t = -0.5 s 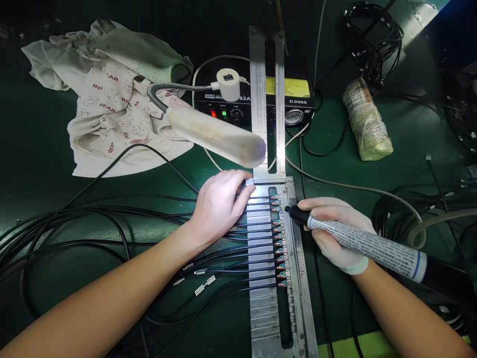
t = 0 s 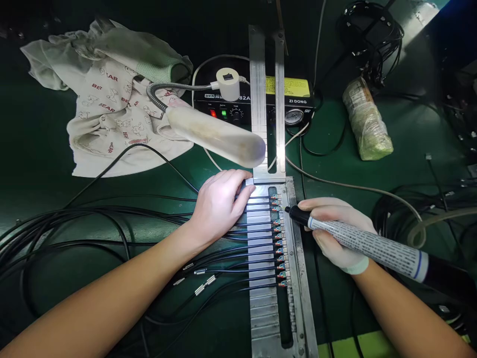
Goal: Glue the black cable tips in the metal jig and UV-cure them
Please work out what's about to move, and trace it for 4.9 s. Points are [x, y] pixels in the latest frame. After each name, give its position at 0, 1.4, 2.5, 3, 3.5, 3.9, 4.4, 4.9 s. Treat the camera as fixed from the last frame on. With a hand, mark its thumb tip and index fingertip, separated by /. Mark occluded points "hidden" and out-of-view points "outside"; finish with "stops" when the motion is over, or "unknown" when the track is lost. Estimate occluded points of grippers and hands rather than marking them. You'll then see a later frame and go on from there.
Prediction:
black glue dispenser syringe with white label: [373, 247] [372, 247] [374, 254] [377, 255] [379, 256] [379, 255] stops
right hand: [307, 231]/[311, 218] [307, 230]/[311, 217] [309, 235]/[312, 221] stops

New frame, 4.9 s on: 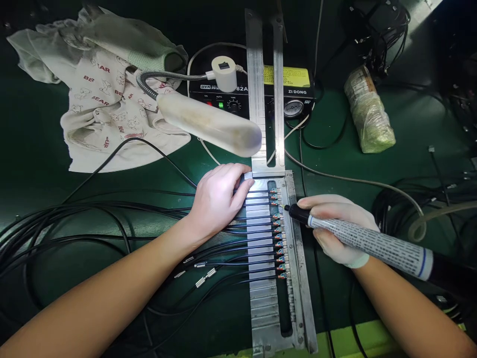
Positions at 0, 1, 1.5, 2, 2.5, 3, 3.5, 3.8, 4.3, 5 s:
black glue dispenser syringe with white label: [375, 245] [375, 242] [376, 245] [376, 247] [378, 249] [378, 248] [373, 243] [390, 242] [412, 277] [381, 274]
right hand: [308, 231]/[312, 214] [308, 228]/[312, 212] [308, 229]/[311, 212] [308, 232]/[312, 215] [309, 233]/[313, 217] [309, 233]/[313, 216] [307, 230]/[312, 213] [320, 225]/[324, 212] [347, 255]/[345, 238] [313, 247]/[318, 236]

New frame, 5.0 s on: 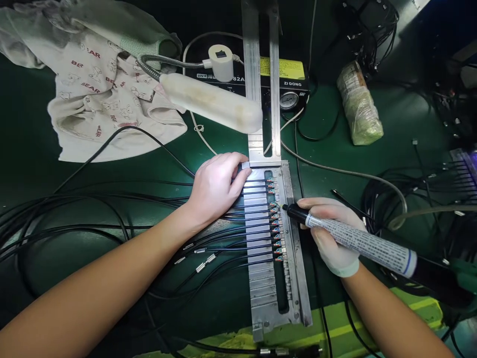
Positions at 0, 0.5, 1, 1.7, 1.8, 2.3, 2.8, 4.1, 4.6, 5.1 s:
black glue dispenser syringe with white label: [367, 245] [368, 244] [370, 244] [369, 245] [368, 245] [366, 242] [366, 244] [367, 245] [367, 244] [370, 256]
right hand: [307, 228]/[312, 215] [307, 228]/[312, 214] [310, 230]/[314, 215] [308, 230]/[313, 216] [307, 229]/[312, 215] [307, 226]/[312, 213] [305, 228]/[312, 214] [307, 229]/[312, 215] [308, 228]/[314, 213] [309, 240]/[314, 222]

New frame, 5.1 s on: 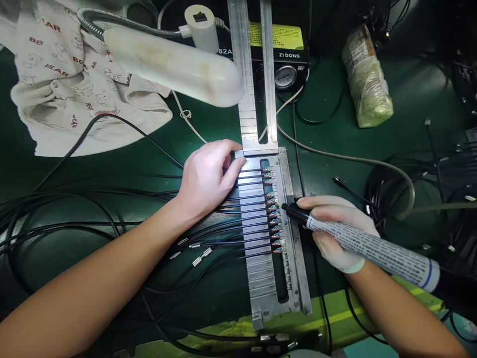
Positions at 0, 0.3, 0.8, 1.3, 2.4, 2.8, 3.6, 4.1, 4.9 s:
black glue dispenser syringe with white label: [377, 252] [377, 249] [381, 251] [381, 250] [379, 247] [381, 252] [385, 259] stops
right hand: [308, 233]/[313, 214] [307, 231]/[312, 214] [308, 234]/[314, 216] [308, 233]/[314, 214] [308, 229]/[316, 211] [308, 235]/[314, 215] [310, 242]/[317, 223] stops

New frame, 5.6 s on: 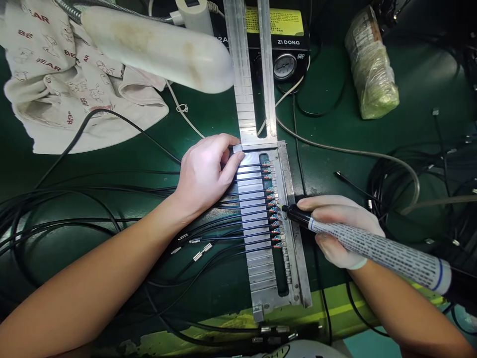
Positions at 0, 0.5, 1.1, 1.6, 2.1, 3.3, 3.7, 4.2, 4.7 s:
black glue dispenser syringe with white label: [384, 253] [386, 255] [389, 258] [388, 258] hidden [388, 275] stops

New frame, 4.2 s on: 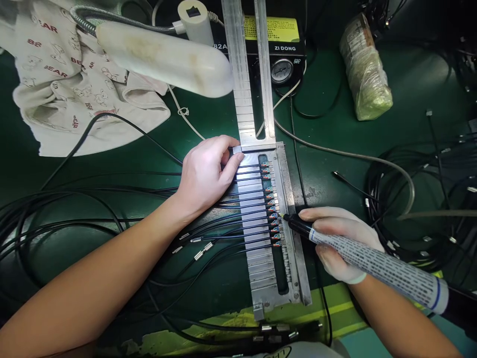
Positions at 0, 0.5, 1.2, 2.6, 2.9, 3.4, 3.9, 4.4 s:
black glue dispenser syringe with white label: [383, 268] [383, 266] [380, 261] [380, 259] [380, 261] [385, 265] [385, 265] [381, 261]

